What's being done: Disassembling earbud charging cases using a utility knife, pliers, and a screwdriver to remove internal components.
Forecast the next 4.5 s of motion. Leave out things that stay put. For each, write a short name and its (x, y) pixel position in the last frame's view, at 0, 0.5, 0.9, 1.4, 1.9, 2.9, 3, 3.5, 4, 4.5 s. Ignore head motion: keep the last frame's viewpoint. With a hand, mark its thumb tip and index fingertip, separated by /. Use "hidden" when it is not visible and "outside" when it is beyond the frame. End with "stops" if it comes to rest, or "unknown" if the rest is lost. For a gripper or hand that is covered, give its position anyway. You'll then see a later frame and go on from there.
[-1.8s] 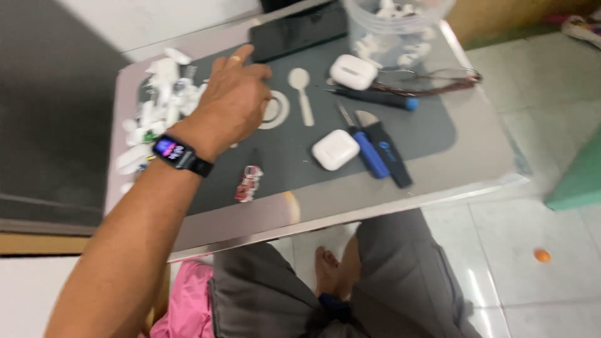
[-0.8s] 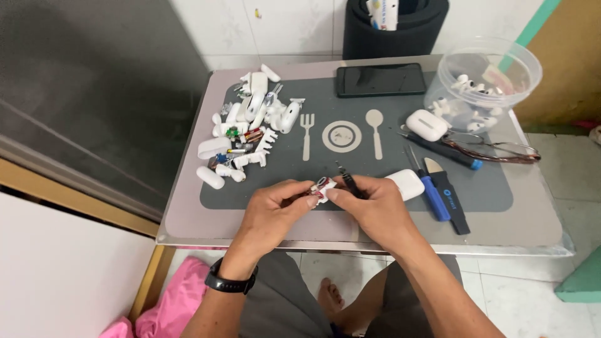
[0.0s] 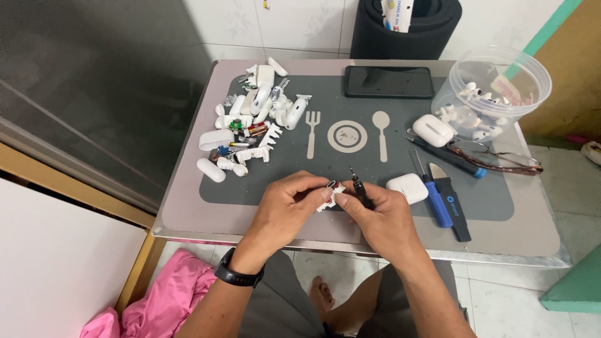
black precision screwdriver: (362, 192) (375, 189) (358, 192) (359, 187) (370, 184) (367, 183) (367, 183) (374, 180) (348, 187) (353, 188)
red circuit board with battery: (331, 187) (334, 191) (327, 189) (315, 178) (289, 181) (305, 165) (312, 155) (316, 129) stops
white plastic inner frame: (330, 199) (340, 196) (338, 189) (336, 194) (344, 191) (345, 192) (345, 192) (347, 186) (328, 199) (328, 193)
left hand: (328, 191)/(332, 181) (339, 204)/(343, 179) (332, 199)/(336, 178) (312, 186)/(316, 164) (284, 175)/(285, 158) (293, 162)/(302, 146) (300, 147)/(311, 133) (331, 185)/(333, 159) (327, 206)/(333, 195) (319, 202)/(327, 186)
right hand: (336, 197)/(338, 189) (346, 196)/(347, 183) (340, 204)/(347, 180) (344, 202)/(347, 184) (353, 197)/(354, 183) (354, 196)/(354, 182) (353, 195)/(354, 181) (360, 194)/(359, 176) (347, 202)/(345, 186) (348, 203)/(345, 185)

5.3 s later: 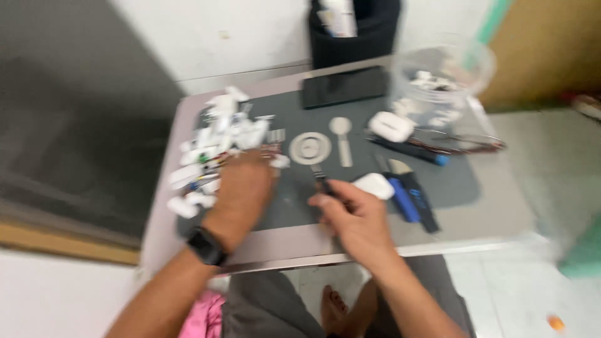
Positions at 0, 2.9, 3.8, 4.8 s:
black precision screwdriver: (324, 186) (343, 192) (338, 197) (333, 205)
white plastic inner frame: (279, 161) (240, 156) stops
squarish white earbud case: (374, 186) (321, 204) (325, 202) (310, 202)
right hand: (314, 202)/(310, 187) (330, 200)/(328, 190) (324, 208)/(320, 199) (306, 219)/(308, 199)

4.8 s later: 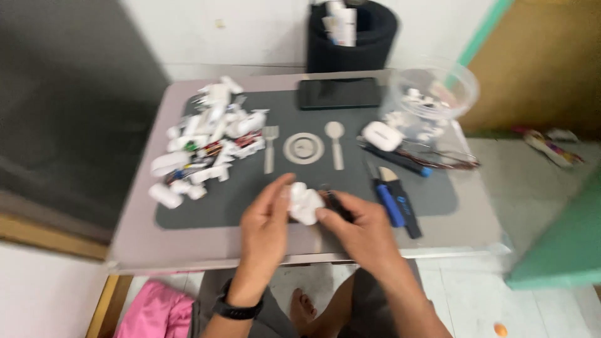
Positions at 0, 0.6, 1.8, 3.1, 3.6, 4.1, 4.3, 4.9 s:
black precision screwdriver: (337, 207) (364, 194) (347, 189) stops
blue-handled screwdriver: (388, 200) (388, 200) (388, 200) (369, 186) (328, 255) (327, 259) (326, 259) (315, 235)
squarish white earbud case: (304, 204) (285, 209) (278, 221) (271, 216) (278, 214) (281, 217) (283, 218) (270, 212)
white earbud case lid: hidden hidden (292, 220) (290, 215) (296, 211) stops
left hand: (280, 196)/(284, 178) (294, 212)/(292, 182) (259, 198)/(274, 203) (259, 189)/(276, 196) (269, 193)/(282, 195) (273, 196)/(285, 198) (279, 196)/(287, 197) (297, 199)/(293, 199)
right hand: (310, 218)/(312, 198) (379, 221)/(373, 200) (357, 203)/(352, 183) (381, 190)/(381, 168) (328, 265)/(323, 240) (323, 265)/(318, 240) (321, 265)/(317, 238) (325, 248)/(321, 226)

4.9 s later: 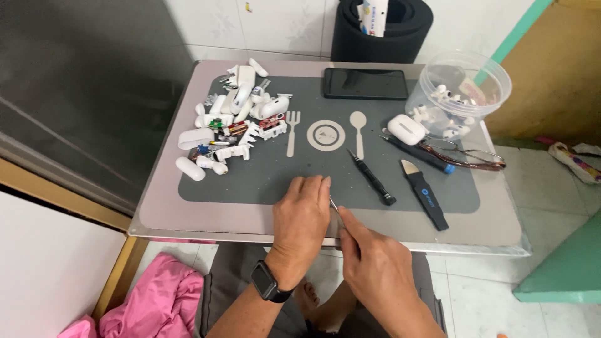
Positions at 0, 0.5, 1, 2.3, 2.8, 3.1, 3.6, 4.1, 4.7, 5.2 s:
blue-handled screwdriver: (342, 218) (344, 210) (427, 205) (398, 194) (392, 207) (360, 227) (359, 226) (331, 215) (341, 209) (353, 237)
squarish white earbud case: (296, 193) (286, 188) hidden (260, 176) stops
white case insert with orange circuit board: hidden (324, 182) (328, 164) (310, 195) (305, 193) (299, 193) (299, 192) (296, 185) (302, 195) (300, 192)
white earbud case lid: (323, 194) (322, 191) (320, 167) (298, 180) (305, 174) (299, 174) (299, 174) (297, 170) (305, 178) (302, 171)
left hand: (322, 183)/(318, 183) (287, 170)/(289, 164) (298, 167)/(288, 161) (305, 189)/(306, 168) (296, 180)/(306, 161) (293, 178)/(303, 163) (295, 178)/(302, 162) (299, 180)/(302, 160) (305, 188)/(310, 156) (300, 179)/(308, 157)
right hand: (347, 234)/(344, 213) (355, 228)/(354, 204) (421, 204)/(425, 180) (401, 203)/(413, 182) (381, 224)/(375, 191) (350, 232)/(346, 214) (348, 231)/(347, 208) (333, 232)/(332, 203) (349, 231)/(335, 202) (353, 246)/(357, 219)

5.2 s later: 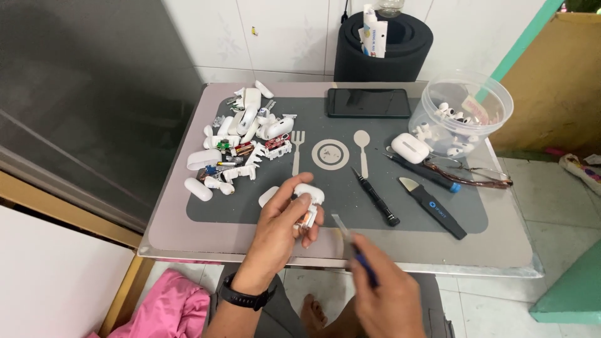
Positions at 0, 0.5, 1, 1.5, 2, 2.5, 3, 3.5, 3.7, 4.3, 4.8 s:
blue-handled screwdriver: (361, 258) (351, 216) (360, 206) (342, 224) (345, 215) (380, 211) (439, 219) stops
white case insert with orange circuit board: (307, 212) (316, 235) (309, 211) (312, 220) (313, 207) (304, 198) (306, 185) hidden hidden hidden hidden
white earbud case lid: (310, 192) (331, 211) (344, 200) (354, 194) (354, 194) (354, 194) (354, 194) (357, 195) (333, 209) (305, 190) (326, 82)
white plastic earbud holder: hidden hidden hidden hidden hidden (343, 205) (301, 107) stops
left hand: (307, 200)/(316, 178) (314, 202)/(328, 187) (326, 224)/(321, 193) (303, 196)/(313, 198) (310, 211)/(320, 202) (292, 202)/(298, 183) (319, 200)/(319, 180) (362, 208)/(355, 197) (335, 215)/(322, 192) (310, 197)/(303, 182) (322, 89)/(315, 80)
right hand: (360, 268)/(364, 240) (329, 221)/(336, 213) (344, 215)/(356, 188) (315, 238)/(320, 215) (321, 227)/(323, 199) (363, 203)/(362, 197) (418, 208)/(415, 202) (415, 210)/(411, 203) (415, 209)/(411, 203) (414, 210)/(410, 206) (409, 215)/(405, 208)

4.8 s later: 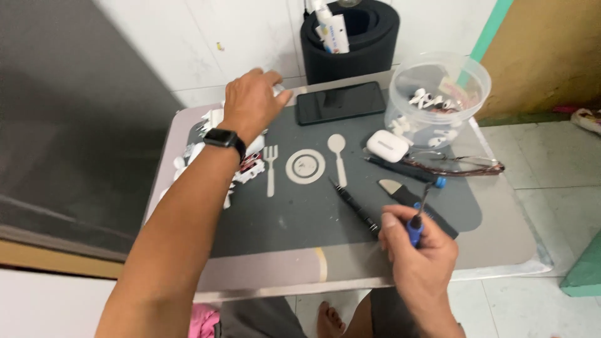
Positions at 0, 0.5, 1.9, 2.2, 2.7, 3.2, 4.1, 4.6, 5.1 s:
blue-handled screwdriver: (415, 227) (429, 232) (325, 239) (333, 236) (332, 240) (327, 266) (311, 250) (337, 247) (316, 227)
wide white earbud case: (387, 146) (387, 146) (294, 230) (286, 226) (282, 224) (279, 226) (283, 223) (275, 219) (287, 227)
white earbud case lid: (279, 91) (270, 108) (265, 112) stops
left hand: (280, 97)/(272, 89) (272, 116)/(265, 86) (289, 248)/(291, 216) (278, 241)/(272, 207) (260, 234)/(263, 203) (259, 236)/(260, 205) (276, 233)/(262, 214) (265, 230)/(253, 205) (266, 230)/(261, 206)
right hand: (384, 224)/(379, 216) (402, 227)/(397, 218) (308, 242)/(311, 228) (310, 247)/(317, 217) (321, 252)/(313, 236) (310, 266)/(301, 248) (316, 258)/(313, 244) (308, 249)/(322, 220) (298, 241)/(299, 209)

